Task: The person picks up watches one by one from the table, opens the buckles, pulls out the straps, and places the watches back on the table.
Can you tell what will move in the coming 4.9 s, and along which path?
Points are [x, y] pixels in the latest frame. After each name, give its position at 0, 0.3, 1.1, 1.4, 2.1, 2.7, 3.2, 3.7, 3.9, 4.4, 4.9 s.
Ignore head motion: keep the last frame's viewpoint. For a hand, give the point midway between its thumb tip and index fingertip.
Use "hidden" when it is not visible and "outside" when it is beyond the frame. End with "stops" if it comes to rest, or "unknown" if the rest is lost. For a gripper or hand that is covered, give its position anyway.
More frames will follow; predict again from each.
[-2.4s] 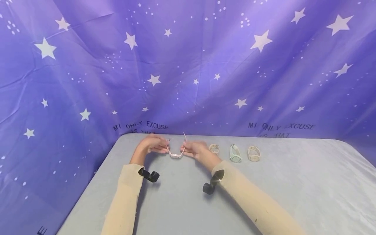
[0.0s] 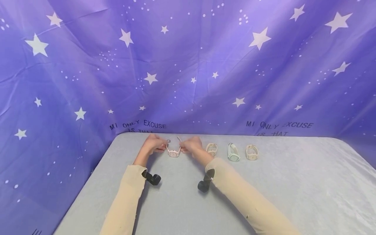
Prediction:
beige wristwatch: [212, 149] [212, 149] [212, 149] [212, 149] [212, 149] [212, 149] [211, 150] [209, 151] [209, 151] [208, 139] [208, 128]
left hand: [169, 144] [169, 144] [175, 130] [190, 124] [206, 145] [210, 150] [211, 151] [208, 153] [207, 153] [208, 142] [205, 131]
right hand: [183, 145] [183, 146] [189, 132] [202, 129] [217, 145] [219, 150] [219, 152] [216, 152] [216, 152] [215, 140] [216, 129]

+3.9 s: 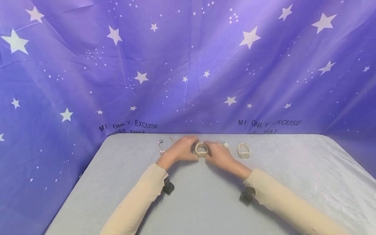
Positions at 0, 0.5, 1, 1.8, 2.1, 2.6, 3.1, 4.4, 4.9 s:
beige wristwatch: [201, 150] [200, 139] [200, 128] [202, 130] [201, 133] [201, 135] [202, 135] [200, 141] [199, 143]
left hand: [200, 153] [200, 141] [197, 130] [200, 131] [200, 134] [198, 136] [200, 134] [202, 135] [203, 138]
right hand: [209, 152] [208, 139] [209, 128] [211, 130] [210, 132] [209, 134] [209, 132] [206, 135] [203, 136]

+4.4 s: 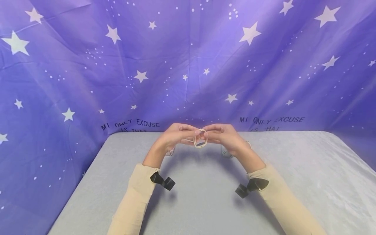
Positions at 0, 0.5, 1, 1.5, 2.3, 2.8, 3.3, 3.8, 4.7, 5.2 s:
left hand: [202, 133] [203, 137] [203, 141] stops

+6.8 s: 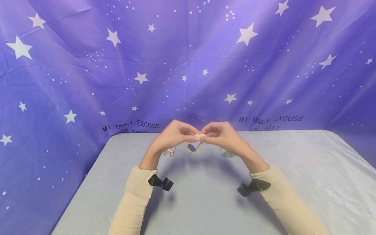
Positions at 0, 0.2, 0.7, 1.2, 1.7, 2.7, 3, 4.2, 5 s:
beige wristwatch: [194, 144] [194, 144] [194, 144] [194, 144] [194, 144] [195, 140] [196, 140] [200, 137] [201, 136]
right hand: [203, 137] [203, 137] [203, 138] [203, 137] [203, 137] [206, 131] [208, 127] [210, 123] [210, 121]

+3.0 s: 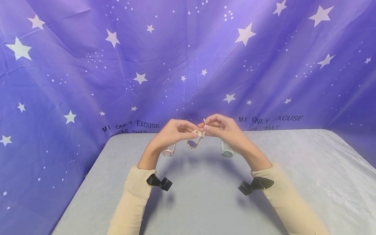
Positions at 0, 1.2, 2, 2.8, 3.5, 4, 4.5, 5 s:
right hand: [207, 127] [209, 123] [209, 120] [209, 121] [211, 120] [211, 120] [213, 119] [214, 118]

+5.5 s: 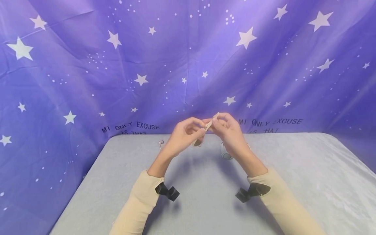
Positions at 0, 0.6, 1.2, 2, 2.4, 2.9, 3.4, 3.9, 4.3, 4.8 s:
right hand: [215, 120] [214, 122] [214, 121] [215, 120] [214, 120] [207, 123] [204, 129] stops

